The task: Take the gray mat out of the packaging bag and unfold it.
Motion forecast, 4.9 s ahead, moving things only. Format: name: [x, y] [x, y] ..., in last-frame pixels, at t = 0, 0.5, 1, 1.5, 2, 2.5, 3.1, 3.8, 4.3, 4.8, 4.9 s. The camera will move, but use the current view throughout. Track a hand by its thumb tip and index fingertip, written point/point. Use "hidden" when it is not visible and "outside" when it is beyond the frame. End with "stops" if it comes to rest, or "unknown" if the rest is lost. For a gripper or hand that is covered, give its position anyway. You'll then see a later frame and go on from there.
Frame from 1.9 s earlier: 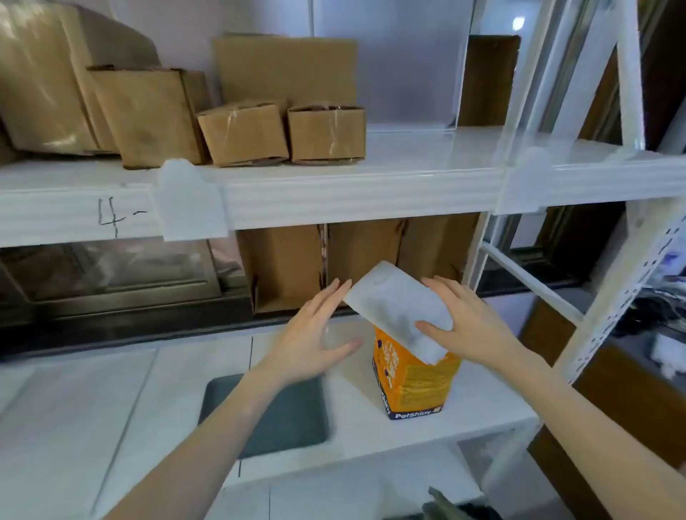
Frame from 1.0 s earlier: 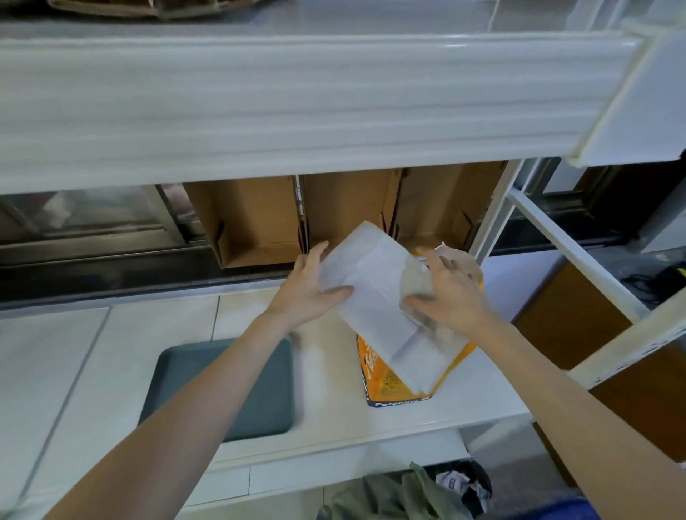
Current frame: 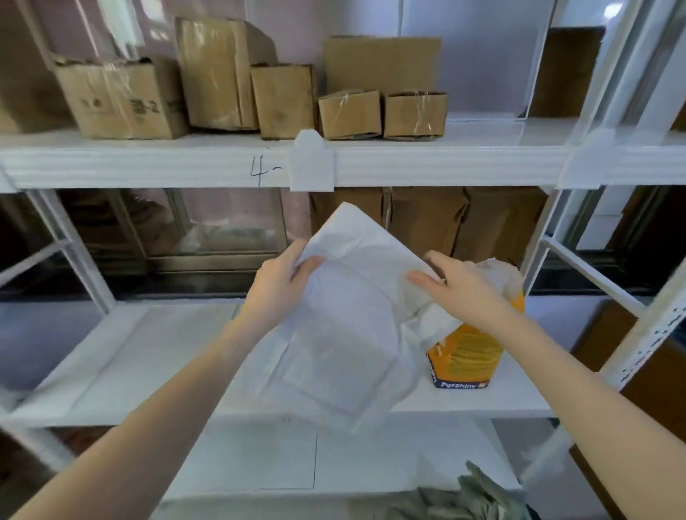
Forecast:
gray mat with white border and backing: [341, 316] [351, 426] [265, 405] [261, 418] [394, 487] [325, 463] [289, 488] [322, 439] [302, 467] [325, 444] [327, 449]
left hand: [320, 254]/[311, 267] [272, 300]/[275, 333] [256, 298]/[262, 326] [102, 254]/[151, 260] [309, 316]/[294, 288] [283, 321]/[280, 314] [202, 277]/[219, 268] [276, 283]/[272, 220] [286, 321]/[306, 315] [299, 371]/[299, 356] [288, 349]/[272, 345]
right hand: [405, 270]/[421, 279] [313, 293]/[303, 295] [287, 298]/[277, 288] [356, 235]/[349, 233] [289, 254]/[301, 258] [285, 254]/[314, 252] [300, 312]/[317, 337] [301, 277]/[267, 217] [334, 281]/[275, 266] [333, 292]/[302, 249] [344, 287]/[318, 248]

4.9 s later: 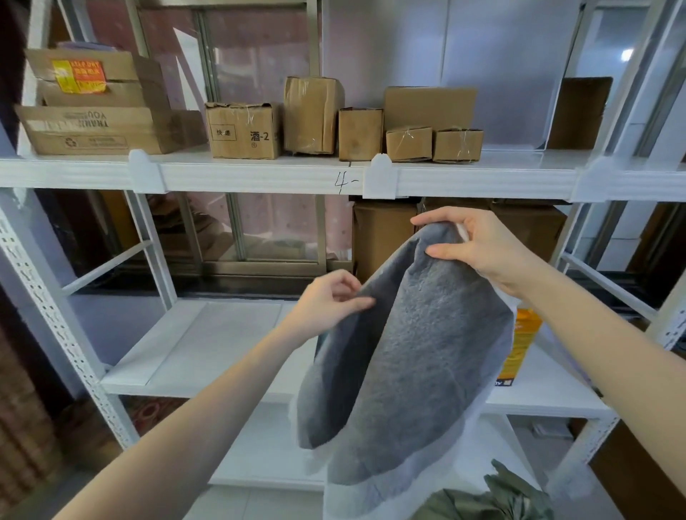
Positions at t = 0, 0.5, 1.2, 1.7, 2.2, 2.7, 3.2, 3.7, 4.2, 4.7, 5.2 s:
gray mat with white border and backing: [407, 359] [372, 383] [406, 385] [411, 367] [418, 333] [360, 339] [370, 352] [374, 322] [413, 314] [411, 340] [381, 363]
left hand: [374, 299]/[364, 295] [365, 247]/[368, 257] [367, 312]/[350, 311] [358, 315]/[345, 313] [339, 275]/[346, 262] [388, 243]/[400, 230] [381, 216]/[385, 213] [364, 203]/[349, 178] [364, 220]/[379, 220] [424, 287]/[413, 259] [389, 289]/[389, 282]
right hand: [424, 249]/[408, 223] [410, 281]/[400, 248] [419, 243]/[422, 247] [456, 246]/[461, 246] [473, 287]/[472, 272] [394, 285]/[398, 259] [369, 304]/[373, 296] [407, 302]/[410, 305] [458, 253]/[439, 250] [409, 273]/[399, 269] [409, 235]/[397, 256]

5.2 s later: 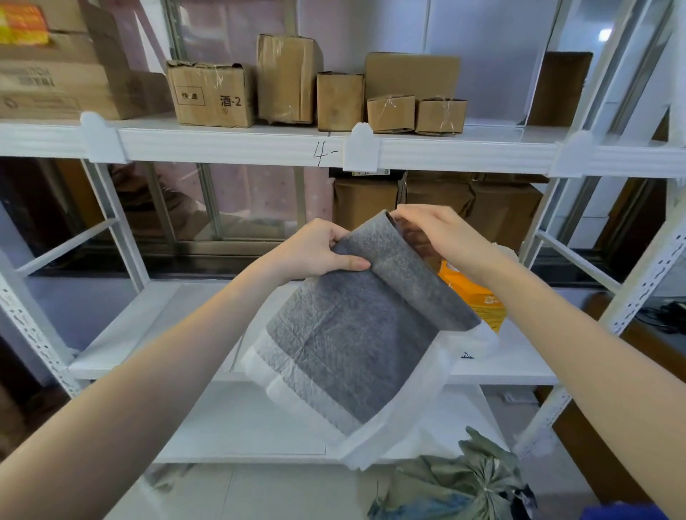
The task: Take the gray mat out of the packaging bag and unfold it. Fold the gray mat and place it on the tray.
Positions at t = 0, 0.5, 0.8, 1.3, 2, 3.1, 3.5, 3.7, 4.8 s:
gray mat with white border and backing: [362, 338] [352, 324] [351, 333] [369, 351] [366, 328] [343, 334] [345, 333] [342, 334] [344, 321]
left hand: [370, 263]/[370, 257] [369, 226]/[372, 235] [361, 231]/[363, 238] [326, 334]/[314, 330] [314, 303]/[311, 300] [304, 329]/[304, 316] [325, 333]/[326, 318] [339, 337]/[335, 322] [351, 275]/[345, 244]
right hand: [391, 206]/[379, 229] [370, 263]/[371, 251] [358, 261]/[359, 268] [399, 271]/[399, 280] [400, 306]/[406, 296] [385, 335]/[381, 326] [389, 329]/[382, 318] [382, 336]/[378, 323] [367, 271]/[369, 245]

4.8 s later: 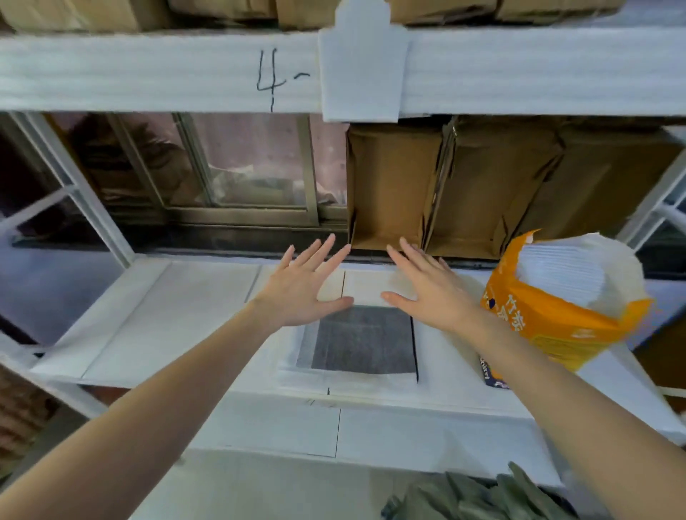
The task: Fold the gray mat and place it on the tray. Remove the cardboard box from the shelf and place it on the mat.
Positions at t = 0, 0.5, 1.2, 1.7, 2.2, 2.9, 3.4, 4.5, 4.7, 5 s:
small brown cardboard box: [308, 13] [308, 13] [308, 13] [308, 13] outside outside [359, 84] [376, 308] [363, 309] [350, 314]
left hand: [355, 296]/[349, 241] [282, 283]/[290, 169] outside outside outside unknown
right hand: [382, 290]/[389, 242] [342, 255]/[361, 159] outside outside outside unknown

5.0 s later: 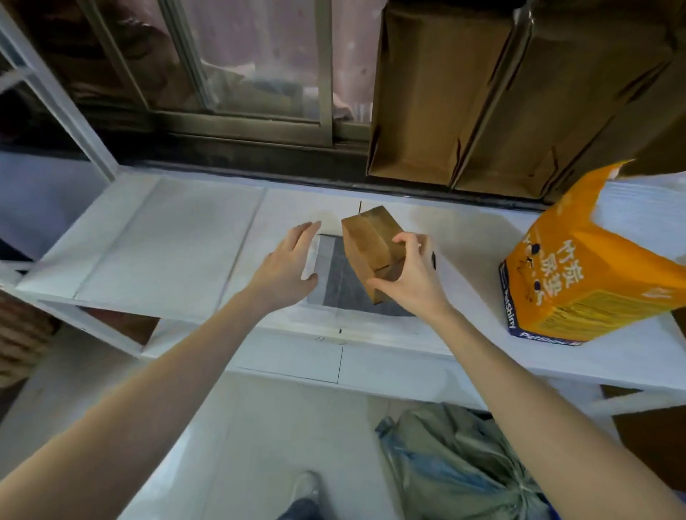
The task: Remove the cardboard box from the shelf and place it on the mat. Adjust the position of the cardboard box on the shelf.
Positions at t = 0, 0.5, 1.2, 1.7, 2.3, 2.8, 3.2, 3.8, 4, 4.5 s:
small brown cardboard box: [376, 252] [373, 269] [377, 277] [377, 277] [377, 277] [377, 277] hidden hidden hidden hidden
left hand: [316, 273]/[316, 221] [326, 291]/[331, 245] [332, 289]/[336, 240] [366, 262]/[373, 179] unknown
right hand: [367, 280]/[393, 238] [363, 298]/[380, 263] [371, 301]/[388, 251] [404, 274]/[430, 183] unknown

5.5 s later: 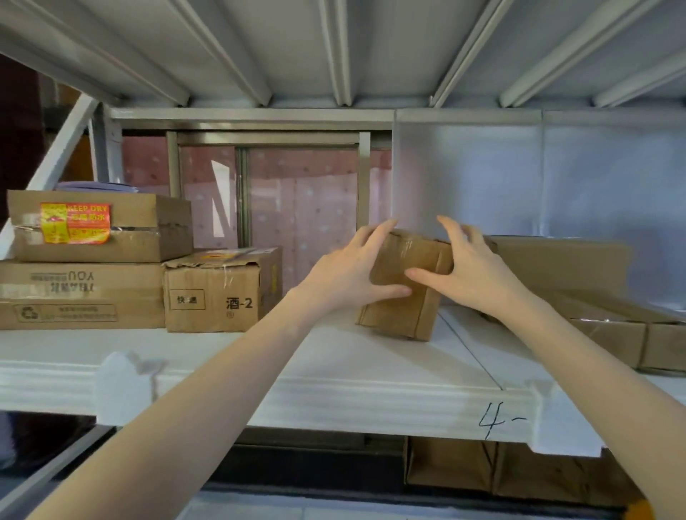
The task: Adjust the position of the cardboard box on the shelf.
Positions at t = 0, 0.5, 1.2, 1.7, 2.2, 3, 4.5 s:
tall taped cardboard box: [405, 285] [358, 237] [208, 210] [185, 209] [198, 202] stops
long narrow cardboard box: [595, 332] [595, 332] [595, 332] [595, 332] [595, 332] [595, 332] [391, 252]
long narrow cardboard box: [659, 338] [659, 338] [659, 338] [659, 338] [659, 338] [659, 338] [496, 241]
left hand: [411, 287]/[399, 214] [360, 241]/[347, 176] [193, 206]/[167, 141] [174, 205]/[136, 139] [199, 200]/[173, 123] [537, 294]/[512, 225] [417, 266]/[379, 222]
right hand: [405, 270]/[436, 214] [362, 227]/[382, 181] [196, 192]/[216, 146] [171, 210]/[193, 137] [197, 209]/[232, 125] [554, 270]/[587, 200] [513, 263]/[520, 217]

